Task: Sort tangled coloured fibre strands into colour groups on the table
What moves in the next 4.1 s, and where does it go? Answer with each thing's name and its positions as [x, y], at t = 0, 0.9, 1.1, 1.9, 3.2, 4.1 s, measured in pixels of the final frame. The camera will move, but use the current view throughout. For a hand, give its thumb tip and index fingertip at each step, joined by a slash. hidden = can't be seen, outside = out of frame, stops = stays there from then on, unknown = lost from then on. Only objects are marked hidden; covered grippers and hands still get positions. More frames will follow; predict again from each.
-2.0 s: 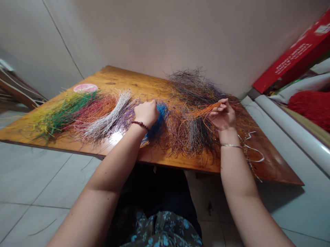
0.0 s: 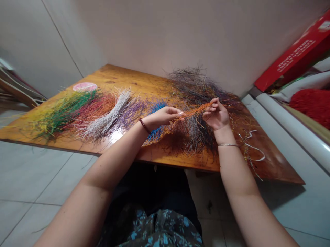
bundle of orange fibre strands: [199, 109] [201, 110] [200, 110] [215, 100] [213, 102] [213, 103]
left hand: [187, 116]/[184, 122] [187, 117]/[182, 123] [186, 118]/[181, 121] [139, 82]/[142, 88] [146, 88]/[143, 97] [140, 79]/[142, 92]
right hand: [216, 98]/[216, 101] [217, 98]/[218, 101] [217, 98]/[218, 100] [235, 97]/[239, 98] [233, 97]/[236, 99] [232, 97]/[235, 99]

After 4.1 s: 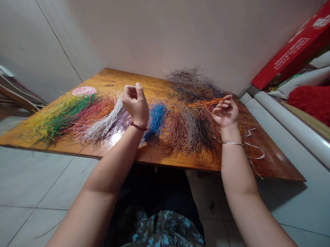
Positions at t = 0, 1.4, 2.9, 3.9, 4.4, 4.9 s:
bundle of orange fibre strands: [210, 103] [211, 102] [209, 102] [204, 106] [201, 116] [201, 121]
left hand: [137, 81]/[139, 94] [127, 84]/[131, 91] [154, 94]/[149, 98] [180, 107]/[180, 111] [188, 116]/[187, 117] [190, 122]/[190, 121]
right hand: [229, 97]/[232, 98] [229, 95]/[231, 97] [226, 96]/[225, 98] [221, 95]/[218, 100] [213, 100]/[215, 110] [211, 102]/[214, 116]

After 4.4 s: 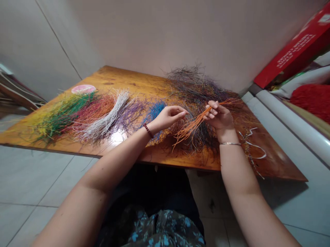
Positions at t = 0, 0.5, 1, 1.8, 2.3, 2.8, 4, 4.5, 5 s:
bundle of orange fibre strands: [202, 115] [202, 121] [200, 122] [192, 121] [195, 119] [196, 118] [200, 118] [221, 116] [218, 114]
single brown fibre strand: hidden hidden hidden hidden hidden [198, 62] [161, 64] hidden hidden
single dark fibre strand: hidden hidden hidden hidden hidden hidden [180, 64] [235, 50] [220, 52]
single dark fibre strand: hidden hidden hidden hidden hidden hidden [224, 79] [244, 76] [259, 72]
left hand: [189, 115]/[188, 116] [191, 122]/[191, 120] [193, 119]/[194, 124] [193, 119]/[186, 127] [185, 108]/[185, 114] [181, 103]/[181, 109] [167, 96]/[169, 97] [184, 118]/[183, 120] [198, 127]/[197, 124]
right hand: [215, 99]/[216, 109] [212, 101]/[215, 115] [207, 103]/[213, 117] [192, 116]/[187, 115] [196, 113]/[187, 108] [196, 113]/[187, 108] [202, 108]/[196, 107] [228, 99]/[224, 99] [224, 101]/[218, 99]

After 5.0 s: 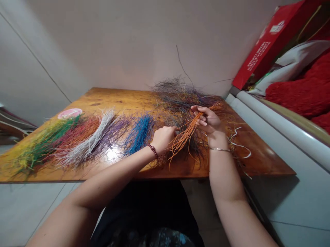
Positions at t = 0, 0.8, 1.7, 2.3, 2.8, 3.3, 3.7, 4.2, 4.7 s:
bundle of orange fibre strands: [195, 121] [198, 111] [196, 110] [196, 111] [196, 111] [199, 110] [196, 112] [187, 117] [184, 119]
single dark fibre strand: [183, 69] [209, 66] [207, 71] [206, 71] [207, 70] [214, 71] [208, 71] [183, 71] [166, 71]
single dark fibre strand: [219, 82] [225, 79] [222, 81] [220, 81] [229, 80] [232, 80] [224, 81] [208, 81] hidden
left hand: [180, 136]/[180, 132] [146, 158]/[142, 155] [190, 149]/[188, 145] [203, 146]/[195, 144] [186, 120]/[178, 122] [177, 105]/[173, 109] [129, 108]/[126, 111] [98, 127]/[96, 132] [146, 125]/[145, 126]
right hand: [198, 109]/[192, 108] [208, 100]/[201, 97] [207, 102]/[202, 98] [206, 103]/[202, 100] [206, 104]/[202, 101] [210, 104]/[207, 100] [207, 105]/[204, 102] [194, 108]/[188, 105] [187, 110]/[181, 110]

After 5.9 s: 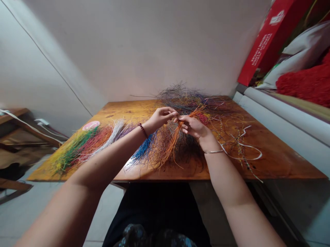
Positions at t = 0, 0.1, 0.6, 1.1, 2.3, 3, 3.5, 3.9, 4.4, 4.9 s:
bundle of orange fibre strands: [178, 128] [178, 126] [179, 127] [186, 131] [183, 126] [181, 129] [187, 126] [194, 119] [196, 116] [191, 119]
single dark fibre strand: [147, 97] [144, 94] [123, 85] hidden hidden hidden hidden hidden hidden hidden
single dark fibre strand: hidden hidden hidden hidden hidden hidden [229, 181] [227, 188] hidden hidden
left hand: [178, 114]/[175, 117] [175, 110]/[172, 112] [147, 97]/[149, 102] [160, 136]/[158, 140] [189, 131]/[181, 138] [183, 153]/[180, 159] [188, 237]/[185, 245] [173, 174]/[174, 181] unknown
right hand: [179, 119]/[177, 122] [179, 118]/[177, 122] [182, 117]/[178, 120] [186, 120]/[183, 125] [179, 124]/[169, 121] [180, 122]/[171, 122] [189, 116]/[180, 115] [203, 107]/[197, 103] [207, 103]/[200, 100] [200, 107]/[194, 104]

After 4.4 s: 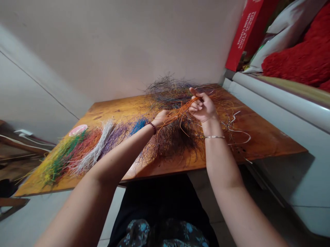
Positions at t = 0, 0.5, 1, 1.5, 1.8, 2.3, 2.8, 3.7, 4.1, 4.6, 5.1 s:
bundle of orange fibre strands: [185, 107] [181, 111] [182, 111] [177, 113] [178, 111] [188, 109] [190, 106] [181, 106] [183, 105] stops
right hand: [195, 93]/[187, 91] [188, 98]/[182, 95] [191, 94]/[184, 94] [185, 102]/[178, 100] [182, 103]/[177, 103] [176, 101]/[173, 103] [178, 103]/[176, 104] [191, 100]/[186, 96] [193, 100]/[190, 96] [194, 99]/[191, 95] [191, 99]/[187, 96]

